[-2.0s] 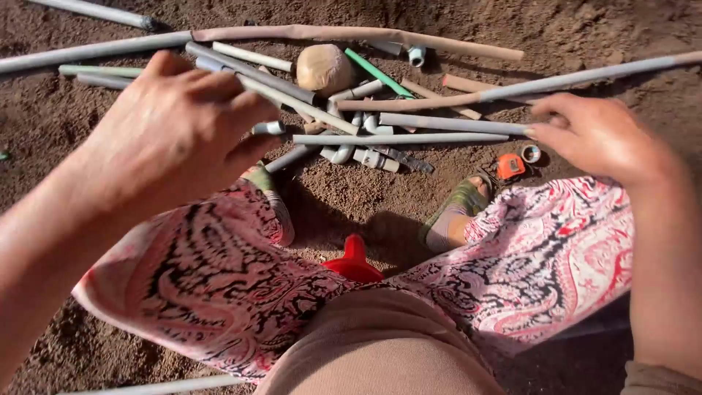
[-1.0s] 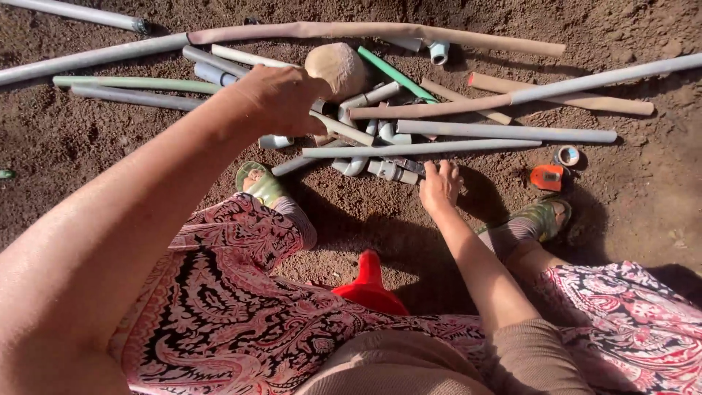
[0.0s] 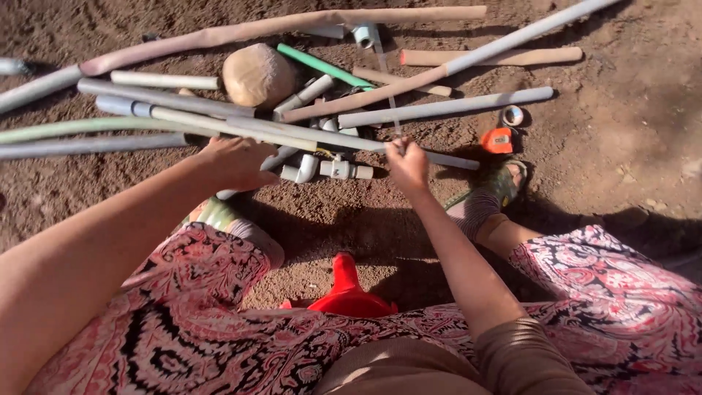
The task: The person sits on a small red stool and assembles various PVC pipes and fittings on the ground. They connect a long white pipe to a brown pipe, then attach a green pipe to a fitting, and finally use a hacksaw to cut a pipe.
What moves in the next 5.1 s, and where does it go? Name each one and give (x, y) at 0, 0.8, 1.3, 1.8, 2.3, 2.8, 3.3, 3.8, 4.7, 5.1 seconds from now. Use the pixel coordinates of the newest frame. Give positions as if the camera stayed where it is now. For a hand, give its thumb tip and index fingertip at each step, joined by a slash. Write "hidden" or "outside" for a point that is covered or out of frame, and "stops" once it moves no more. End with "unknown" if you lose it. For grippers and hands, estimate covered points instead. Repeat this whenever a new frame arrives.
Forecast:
wide grey PVC pipe: (532, 31) (532, 31) (532, 31) (532, 31) (532, 31) (571, 19) outside (506, 1) outside (486, 0)
short brown pipe: (364, 99) (364, 99) (364, 99) (364, 99) (364, 99) (393, 96) (390, 61) (325, 61) (251, 71) (255, 86)
bent brown pipe with white tip: (700, 10) (700, 10) (700, 10) (700, 10) (700, 10) hidden hidden hidden outside outside
saw blade with black taped handle: (388, 88) (378, 13) outside outside outside (504, 5) outside outside (391, 66) (402, 72)
thin grey-green pipe: (351, 142) (350, 111) (377, 89) stops
left hand: (278, 178)/(275, 155) (282, 179)/(275, 160) (247, 86)/(223, 56) (136, 94)/(147, 19) (291, 93)/(294, 76) (329, 119)/(320, 108) (337, 94)/(325, 78) (342, 68)/(329, 53) (288, 66)/(274, 50) (305, 73)/(290, 51)
right hand: (388, 148)/(391, 151) (410, 76)/(415, 58) unknown

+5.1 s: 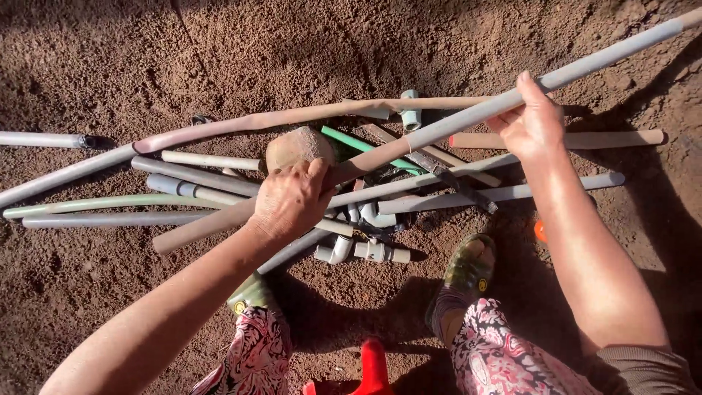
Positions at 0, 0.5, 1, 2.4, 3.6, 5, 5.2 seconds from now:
wide grey PVC pipe: (545, 84) (571, 107) (565, 115) (437, 160) (398, 161) (475, 162) (481, 164)
short brown pipe: (285, 195) (285, 219) (315, 211) (177, 231) (159, 221) (182, 209) (187, 208)
bent brown pipe with white tip: (691, 18) hidden hidden outside (688, 89) hidden hidden
left hand: (336, 189)/(322, 164) (411, 192)/(386, 179) (419, 204)/(402, 175) (286, 225)/(282, 219) (247, 204)/(245, 197) (274, 190)/(257, 198) (278, 196)/(258, 204)
right hand: (525, 71)/(524, 84) (554, 79)/(550, 100) (564, 88)/(567, 93) (669, 72)/(621, 87) (651, 67)/(633, 92) (643, 118)/(638, 127) (649, 121)/(638, 128)

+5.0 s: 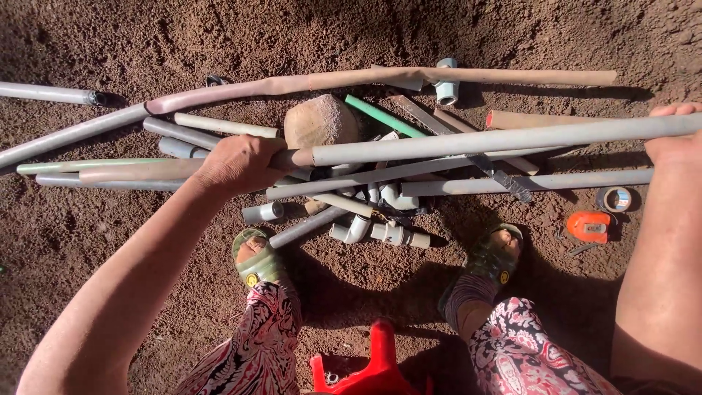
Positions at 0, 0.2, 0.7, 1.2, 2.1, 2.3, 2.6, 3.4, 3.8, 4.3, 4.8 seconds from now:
wide grey PVC pipe: (505, 140) (512, 142) (559, 137) (449, 152) (331, 169) (327, 157) (326, 157) (350, 146) (351, 118) (365, 77) (337, 166)
short brown pipe: (192, 169) (196, 169) (185, 214) stops
left hand: (289, 156)/(271, 163) (293, 162)/(272, 170) (260, 188)/(246, 146) (361, 186)/(356, 170) (279, 190)/(275, 178) (278, 180)/(278, 162) (274, 189)/(271, 168) (297, 185)/(292, 165) (281, 169)/(276, 126) (185, 215)/(153, 139) (232, 251)/(210, 179)
right hand: outside outside outside (696, 49)/(686, 61) (678, 90)/(672, 95) (554, 100)/(548, 95) (541, 117)/(537, 116) (606, 85)/(608, 102) outside unknown

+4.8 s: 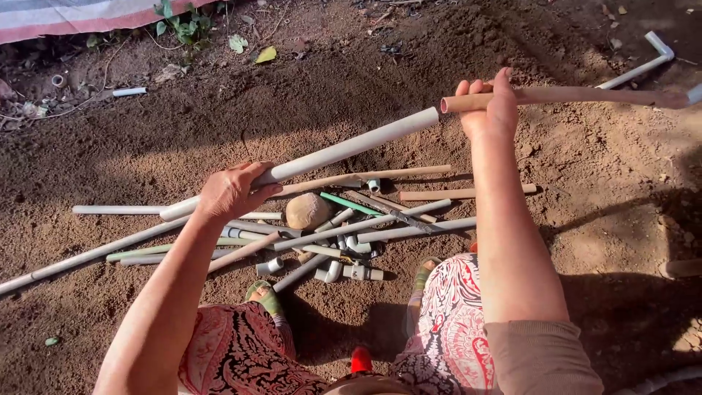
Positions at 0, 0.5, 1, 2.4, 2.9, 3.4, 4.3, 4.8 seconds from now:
wide grey PVC pipe: (307, 162) (319, 162) (322, 162) (340, 146) (354, 155) (392, 156) (447, 159) (426, 158)
short brown pipe: (233, 257) (233, 257) (233, 257) (233, 257) (233, 257) (219, 269) (183, 251) (201, 263)
bent brown pipe with white tip: (576, 94) (572, 94) (570, 72) hidden hidden hidden hidden hidden
left hand: (278, 187)/(273, 171) (289, 188)/(281, 178) (287, 188)/(279, 184) (301, 173)/(280, 170) (290, 196)/(276, 172) (265, 256)/(266, 244) (270, 206)/(266, 204) (287, 228)/(287, 218)
right hand: (507, 70)/(495, 77) (506, 73)/(492, 84) (508, 61)/(494, 79) (427, 93)/(434, 102) (413, 127)/(416, 119) unknown

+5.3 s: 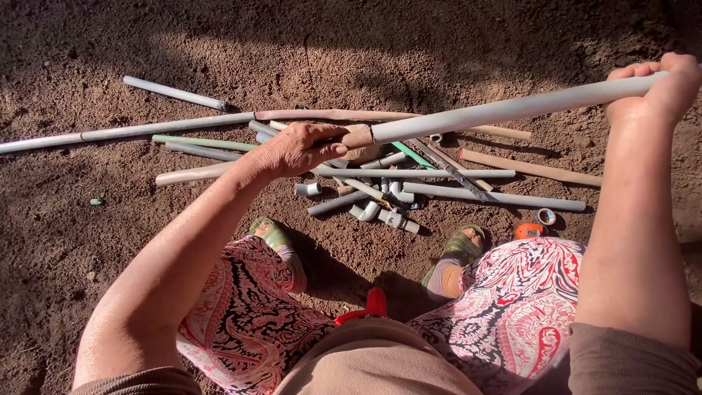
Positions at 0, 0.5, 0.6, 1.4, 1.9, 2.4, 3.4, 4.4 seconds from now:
wide grey PVC pipe: (526, 104) (528, 108) (529, 111) (546, 112) (562, 82) (581, 72) (577, 66) (577, 77)
short brown pipe: (258, 161) (254, 151) (255, 154) (275, 151) (283, 145) (289, 129) (305, 125) (309, 128)
left hand: (345, 151)/(346, 130) (351, 151)/(352, 141) (354, 153)/(355, 144) (367, 142)/(370, 133) (381, 119)/(376, 103) (379, 93)/(375, 73) (383, 109)/(391, 79) (384, 114)/(373, 122)
right hand: (667, 61)/(663, 72) (674, 60)/(673, 65) (677, 60)/(677, 64) (701, 66)/(699, 69) (690, 22)/(695, 40) (533, 53)/(543, 54) (560, 48)/(556, 53) (551, 69)/(555, 67)

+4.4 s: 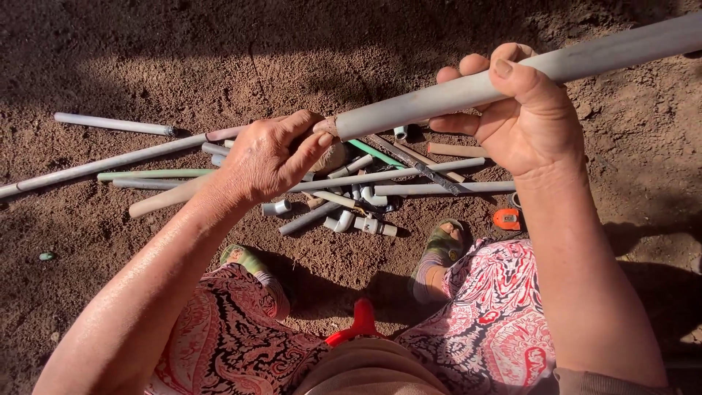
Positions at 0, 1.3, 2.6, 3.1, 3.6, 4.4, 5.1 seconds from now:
wide grey PVC pipe: (526, 75) (516, 76) (493, 101) (487, 102) (478, 97) (474, 15) (270, 10)
short brown pipe: (225, 179) (255, 161) (238, 192) (273, 195) (279, 200) (309, 102) (311, 88)
left hand: (325, 135)/(318, 144) (320, 114)/(317, 103) (344, 145)/(334, 145) (343, 148)/(334, 146) (350, 147)/(342, 144) (359, 67)/(333, 13) (257, 44)/(271, 19)
right hand: (497, 69)/(501, 65) (513, 62)/(520, 54) (536, 85)/(533, 73) (530, 88)/(523, 75) (499, 77)/(477, 74) outside (344, 118)/(358, 105)

